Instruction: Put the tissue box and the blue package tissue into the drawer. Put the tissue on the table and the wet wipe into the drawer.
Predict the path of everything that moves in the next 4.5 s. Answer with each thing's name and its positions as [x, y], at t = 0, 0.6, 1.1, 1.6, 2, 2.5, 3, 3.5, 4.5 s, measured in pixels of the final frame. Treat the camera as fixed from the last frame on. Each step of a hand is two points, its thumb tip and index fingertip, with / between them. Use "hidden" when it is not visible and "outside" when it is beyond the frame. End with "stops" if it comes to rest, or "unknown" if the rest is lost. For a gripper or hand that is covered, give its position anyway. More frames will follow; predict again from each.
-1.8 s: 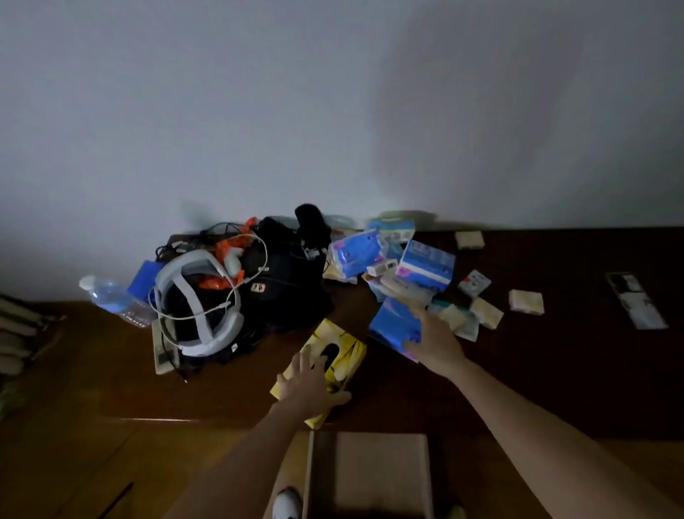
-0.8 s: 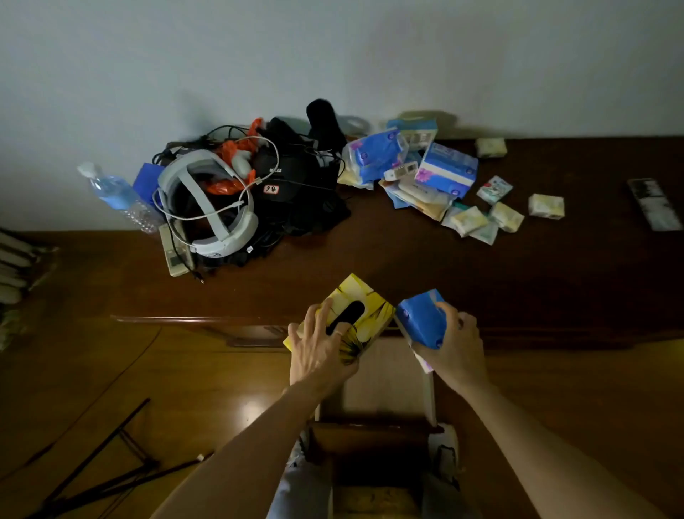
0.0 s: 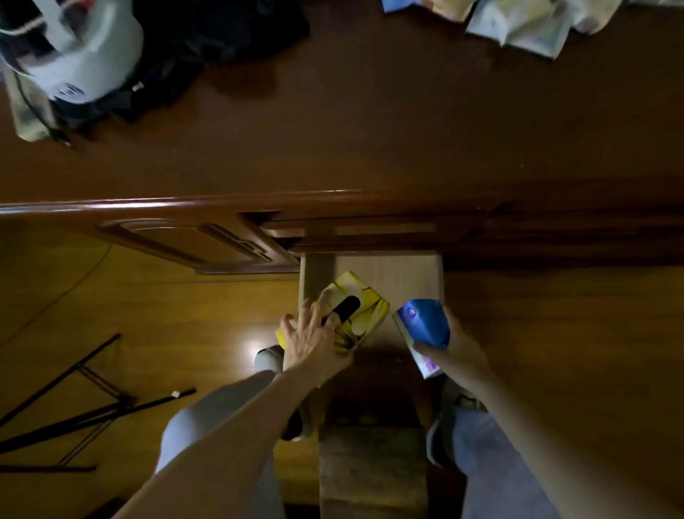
yellow tissue box: [337, 318] [342, 316] [339, 317] [344, 325] [341, 337] stops
blue tissue pack: [423, 330] [396, 326] [395, 325] [399, 308] [383, 300] [341, 297] [325, 299] stops
left hand: [352, 356]/[337, 315] [363, 332]/[343, 299] [355, 331]/[343, 305] [346, 337]/[334, 320] [343, 331]/[331, 329] [326, 328]/[290, 305] [319, 331]/[297, 305] [325, 332]/[293, 302] [376, 94]/[354, 51]
right hand: [412, 346]/[435, 307] [394, 332]/[413, 295] [392, 334]/[409, 300] [396, 318]/[412, 286] [378, 308]/[395, 280] [345, 308]/[346, 276] [329, 305]/[338, 285] [364, 290]/[374, 285] [444, 66]/[463, 56]

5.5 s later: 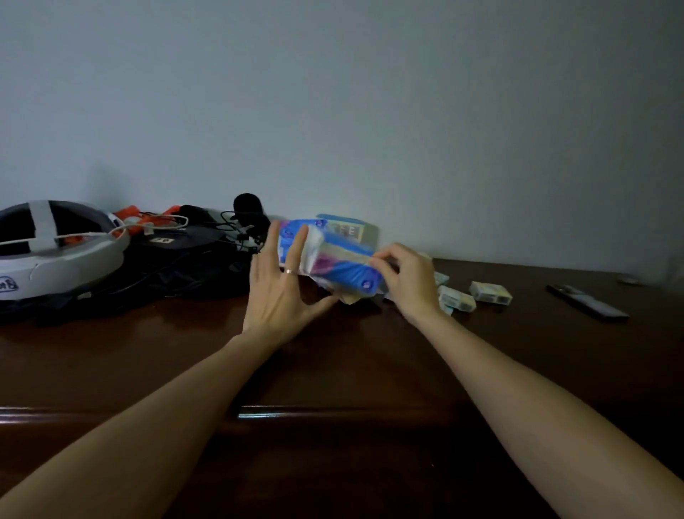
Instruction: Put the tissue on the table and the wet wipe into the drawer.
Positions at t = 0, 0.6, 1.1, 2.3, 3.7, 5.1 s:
blue tissue pack: [344, 264] [271, 292] outside outside outside outside
white and orange wet wipe pack: [351, 293] [331, 293] outside outside outside outside
left hand: [339, 297]/[303, 226] [276, 322]/[233, 278] outside outside outside outside
right hand: [373, 259]/[375, 262] [340, 309]/[356, 295] outside outside outside outside

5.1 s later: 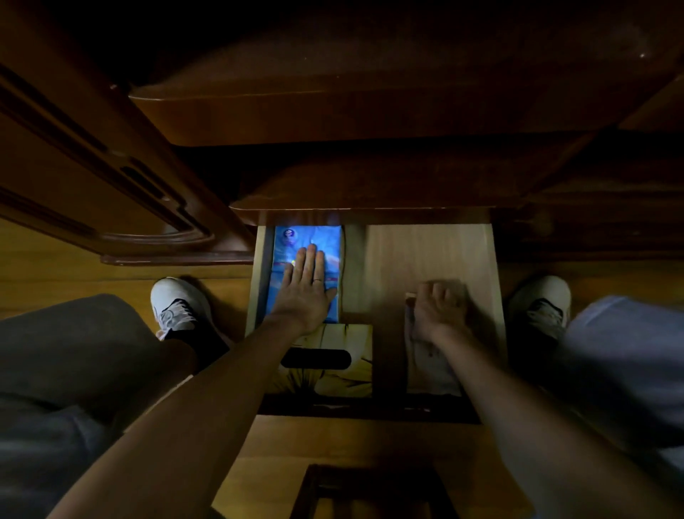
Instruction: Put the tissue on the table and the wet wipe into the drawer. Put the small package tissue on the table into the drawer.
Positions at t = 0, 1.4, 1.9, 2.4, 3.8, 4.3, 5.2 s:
white and orange wet wipe pack: [433, 351] [399, 348] stops
small pale yellow tissue pack: outside outside outside outside [394, 265] [356, 280] [352, 270]
left hand: [334, 284]/[317, 250] [333, 348]/[326, 311] [270, 127]/[298, 90] unknown
right hand: [411, 311]/[427, 290] [391, 342]/[410, 285] [525, 85]/[486, 75] unknown

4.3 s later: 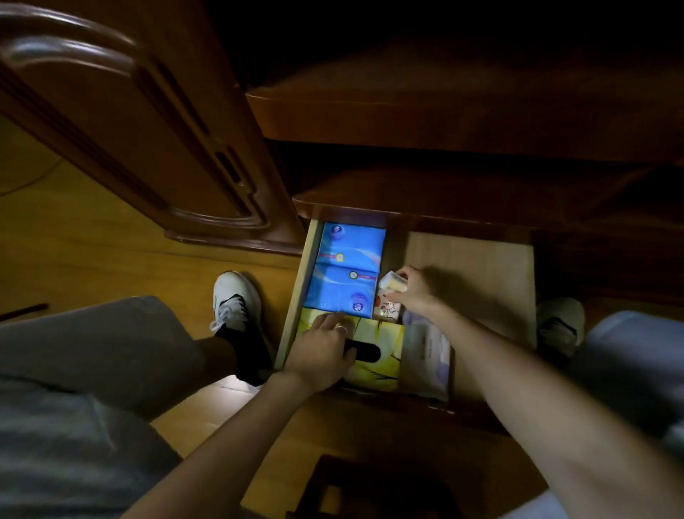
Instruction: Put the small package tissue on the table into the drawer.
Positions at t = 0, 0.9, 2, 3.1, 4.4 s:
left hand: [355, 347]/[349, 326] [357, 331]/[349, 319] [372, 268]/[372, 236] outside [397, 227]/[381, 166]
right hand: [390, 299]/[395, 281] [391, 257]/[392, 259] [459, 239]/[452, 220] outside [479, 197]/[486, 199]

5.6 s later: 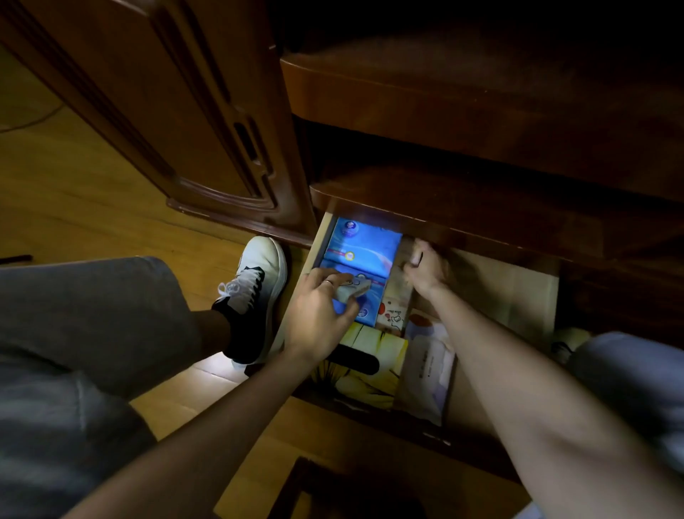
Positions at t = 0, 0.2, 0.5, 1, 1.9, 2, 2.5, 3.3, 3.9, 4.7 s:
small blue cartoon tissue pack: [353, 288] [353, 290] [374, 295] [397, 315] stops
small pale yellow tissue pack: hidden hidden hidden hidden hidden hidden hidden outside hidden [406, 266]
small pale yellow tissue pack: outside outside outside outside outside outside outside outside hidden [453, 301]
left hand: [353, 297]/[345, 276] [354, 297]/[344, 273] [382, 311]/[367, 282] [357, 345]/[357, 312] [428, 197]/[472, 182] [561, 37]/[643, 21] unknown
right hand: [407, 265]/[417, 244] [411, 266]/[413, 244] [389, 273]/[387, 278] [410, 315]/[411, 303] [590, 201]/[561, 187] outside unknown

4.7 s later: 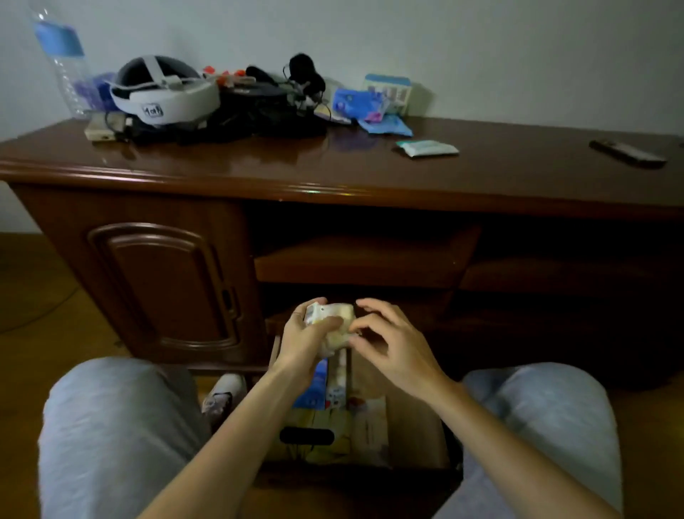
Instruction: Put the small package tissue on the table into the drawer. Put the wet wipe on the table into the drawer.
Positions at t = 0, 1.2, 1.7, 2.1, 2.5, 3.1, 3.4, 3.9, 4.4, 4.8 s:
small pale yellow tissue pack: [324, 320] [302, 379] [312, 383] [352, 360] [340, 354] [339, 350] stops
small pale yellow tissue pack: [341, 325] [337, 371] stops
left hand: [342, 318]/[329, 302] [315, 380]/[295, 366] [327, 390]/[300, 369] [319, 393]/[312, 376] [325, 406]/[312, 385] [325, 407]/[311, 385] [325, 405]/[311, 379] [320, 417]/[305, 392] [328, 396]/[320, 373] [339, 213]/[347, 203]
right hand: [355, 334]/[352, 324] [336, 375]/[344, 377] [318, 375]/[319, 378] [364, 355]/[361, 362] [347, 345]/[350, 350] [336, 356]/[344, 347] [344, 350]/[332, 367] [338, 355]/[325, 379] [363, 344]/[367, 347] [420, 192]/[409, 195]

